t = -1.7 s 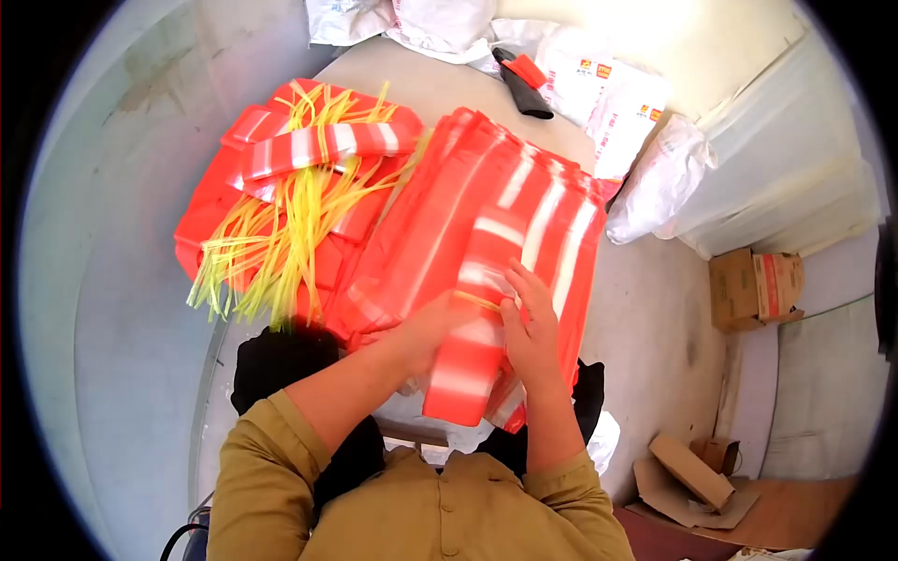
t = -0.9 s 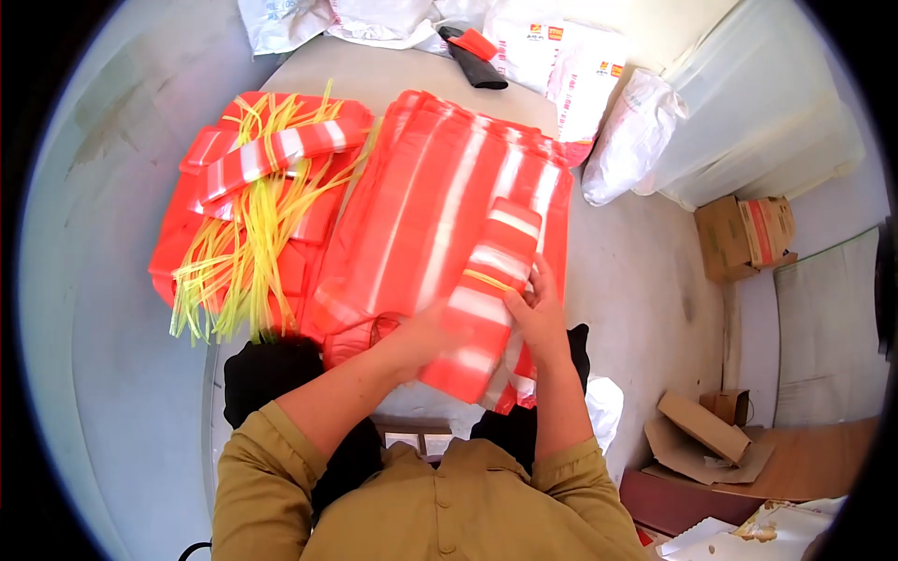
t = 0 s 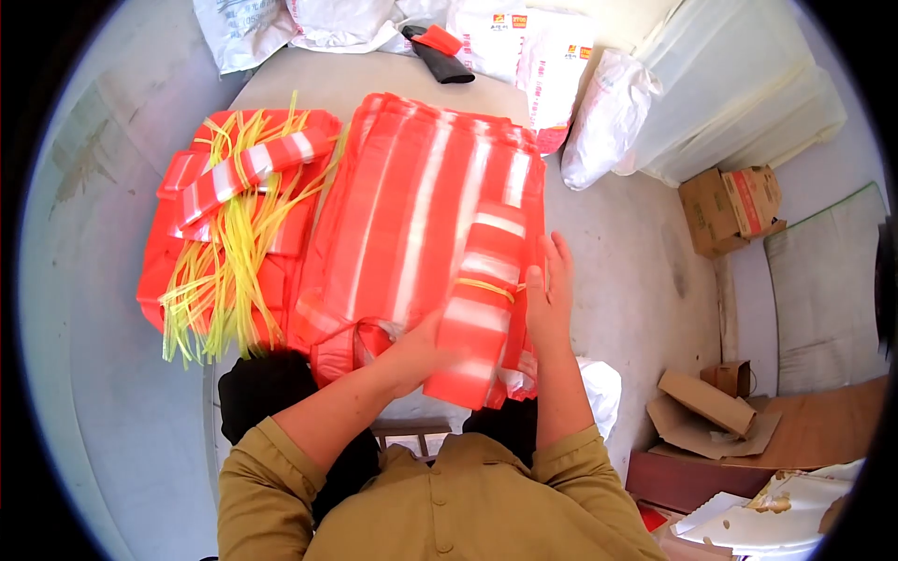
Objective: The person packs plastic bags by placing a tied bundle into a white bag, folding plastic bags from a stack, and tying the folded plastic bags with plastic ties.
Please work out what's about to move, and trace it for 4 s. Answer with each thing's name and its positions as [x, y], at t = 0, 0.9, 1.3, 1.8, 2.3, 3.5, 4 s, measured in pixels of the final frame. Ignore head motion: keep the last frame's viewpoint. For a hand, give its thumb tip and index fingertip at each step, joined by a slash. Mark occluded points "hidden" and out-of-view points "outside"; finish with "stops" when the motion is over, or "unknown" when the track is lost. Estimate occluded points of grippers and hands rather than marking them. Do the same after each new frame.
tied red-and-white bag bundle: [481, 299] [479, 297] [497, 305] [578, 371] [601, 448] [568, 422] [566, 419]
white woven sack: [599, 394] [599, 394] [599, 394] [599, 394] [599, 394] [599, 394] [599, 415]
left hand: [472, 353]/[463, 311] [453, 370]/[455, 349] [468, 377]/[469, 352] [486, 445]/[485, 431] [401, 412]/[396, 407] [396, 428]/[388, 417] [395, 428]/[391, 422]
right hand: [522, 272]/[541, 240] [463, 254]/[468, 223] [517, 349]/[526, 315] [556, 404]/[560, 359] [583, 457]/[578, 441] [533, 442]/[536, 436] [520, 444]/[514, 443]

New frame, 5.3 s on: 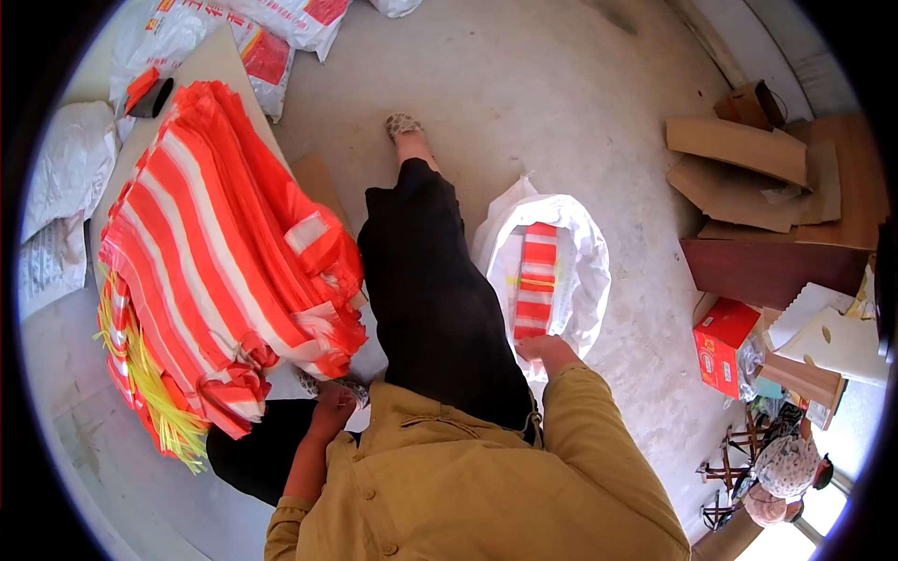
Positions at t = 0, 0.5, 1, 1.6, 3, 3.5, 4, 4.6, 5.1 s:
tied red-and-white bag bundle: [536, 280] [536, 280] [536, 280] [539, 279] [527, 247] [527, 247] [527, 247] [527, 247] hidden
white woven sack: [542, 278] [542, 273] [543, 274] [542, 275] [542, 235] [546, 247] [511, 252] stops
left hand: [353, 404]/[349, 395] [353, 403]/[350, 393] [355, 402]/[350, 393] [355, 402]/[350, 393] [356, 399]/[350, 394] [355, 401]/[351, 391] [358, 405]/[353, 389] [194, 438]/[197, 415] [198, 411]/[175, 398]
right hand: [518, 346]/[518, 345] [509, 335]/[505, 325] [521, 335]/[518, 324] [536, 314]/[536, 300] [533, 201]/[542, 178] [509, 314]/[512, 311] [523, 242]/[523, 231] [209, 354]/[181, 322] [215, 363]/[189, 334]

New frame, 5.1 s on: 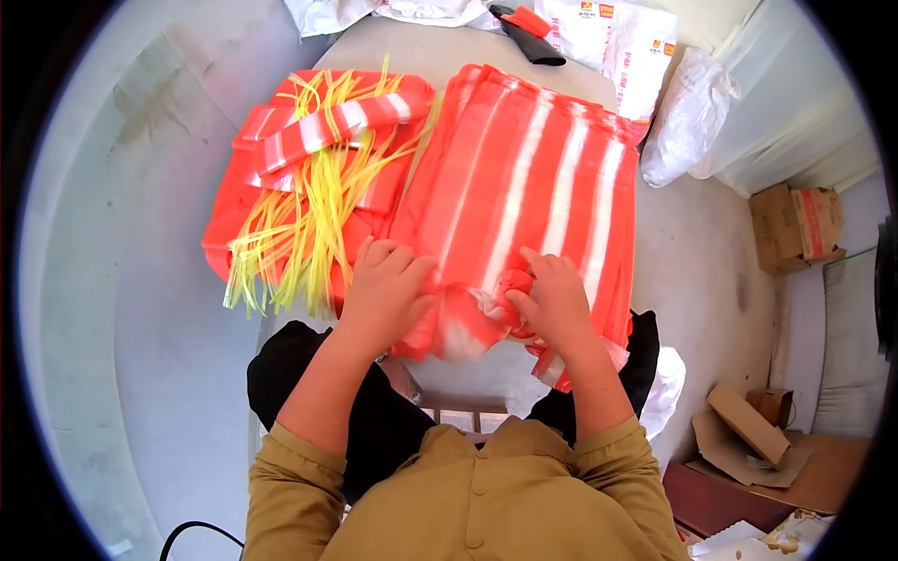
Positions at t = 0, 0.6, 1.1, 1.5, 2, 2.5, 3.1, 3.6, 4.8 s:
red-and-white striped plastic bags: [516, 217] [510, 223] [521, 207] [522, 195] [517, 217] [544, 215] stops
left hand: [427, 297]/[429, 263] [396, 282]/[402, 278] [409, 228]/[416, 212] [404, 223]/[415, 209] [423, 319]/[403, 251] [482, 274]/[476, 224] [499, 284]/[519, 269] [509, 300]/[522, 281] [514, 270]/[520, 267]
right hand: [516, 294]/[525, 253] [523, 320]/[522, 307] [543, 289]/[540, 277] [548, 283]/[543, 272] [534, 311]/[533, 302] [525, 331]/[521, 326] [526, 328]/[526, 317] [534, 302]/[535, 291] [618, 296]/[626, 270]

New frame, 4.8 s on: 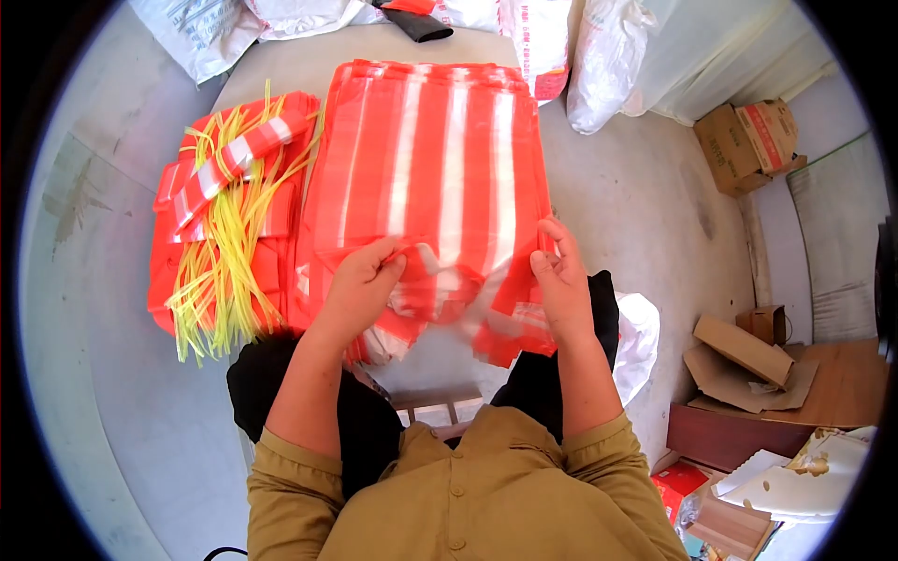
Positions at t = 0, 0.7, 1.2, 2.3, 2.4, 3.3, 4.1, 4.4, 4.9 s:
red-and-white striped plastic bags: [431, 189] [429, 197] [430, 199] [418, 176] [417, 176] stops
left hand: [402, 260]/[411, 254] [405, 260]/[408, 258] [405, 264]/[411, 258] [408, 302]/[416, 288] [407, 303]/[416, 289] [415, 295]/[420, 282] [418, 259]/[411, 250] [410, 261]/[413, 243] [387, 262]/[404, 237]
right hand: [532, 257]/[538, 225] [546, 314]/[517, 281] [540, 342]/[505, 323] [463, 260]/[436, 236] [456, 259]/[435, 238] [424, 254]/[421, 239] [442, 274]/[431, 254] [446, 278]/[428, 260] [450, 267]/[431, 245]

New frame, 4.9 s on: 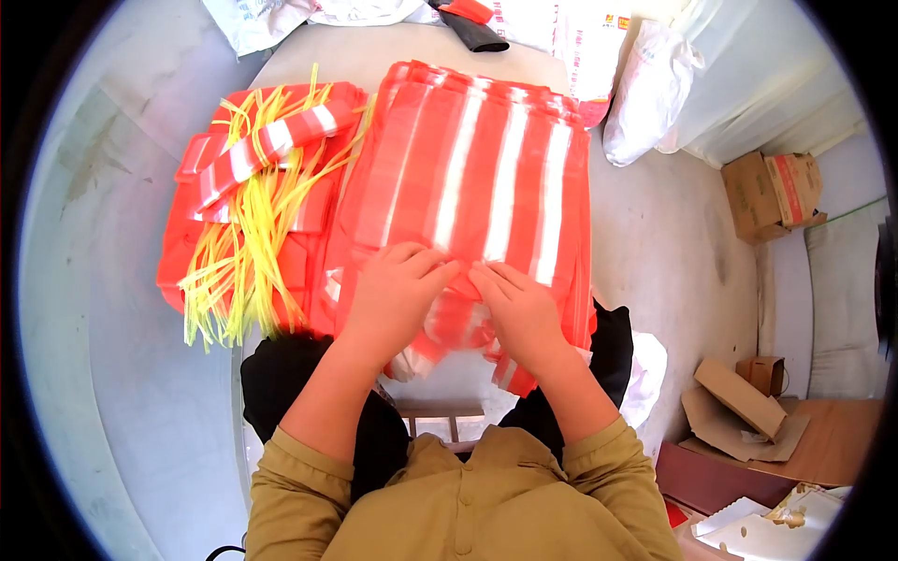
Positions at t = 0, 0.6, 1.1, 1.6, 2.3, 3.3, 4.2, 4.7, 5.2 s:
red-and-white striped plastic bags: [474, 192] [476, 219] [473, 208] [476, 211] [476, 213] [486, 233] [480, 254] [477, 253] [466, 253]
left hand: [430, 283]/[452, 262] [399, 274]/[391, 267] [390, 246]/[382, 251] [388, 240]/[370, 235] [369, 262]/[363, 245] [369, 291]/[378, 270] [385, 241]/[370, 224] [419, 304]/[437, 257] [390, 296]/[401, 252]
right hand: [492, 297]/[476, 273] [520, 271]/[522, 275] [505, 238]/[510, 239] [568, 289]/[580, 248] [570, 277]/[567, 275] [593, 306]/[583, 289] [574, 252]/[581, 240] [523, 300]/[507, 255] [533, 295]/[508, 252]

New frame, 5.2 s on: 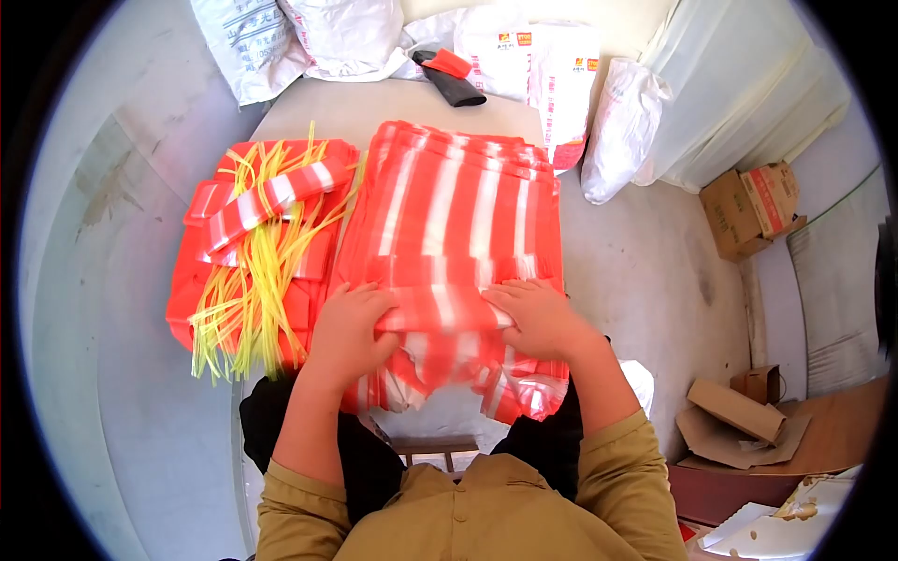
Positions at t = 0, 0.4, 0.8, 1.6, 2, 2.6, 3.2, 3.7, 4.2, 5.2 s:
red-and-white striped plastic bags: [449, 295] [442, 279] [452, 276] [483, 265] [444, 291] [444, 288] [445, 292] [456, 294] [460, 293] [469, 293]
left hand: [385, 334]/[394, 295] [394, 292]/[378, 253] [423, 302]/[427, 264] [413, 314]/[415, 288] [426, 350]/[411, 304] [427, 366]/[439, 337] [428, 368]/[437, 336] [451, 361]/[430, 299] [364, 313]/[338, 279] [387, 315]/[399, 302]
right hand: [510, 329]/[486, 293] [505, 276]/[508, 248] [449, 303]/[439, 267] [587, 237]/[592, 208] [462, 293]/[479, 255] [440, 261]/[440, 216] [452, 244]/[456, 213] [449, 332]/[487, 276] [448, 332]/[491, 273] [470, 312]/[496, 265]

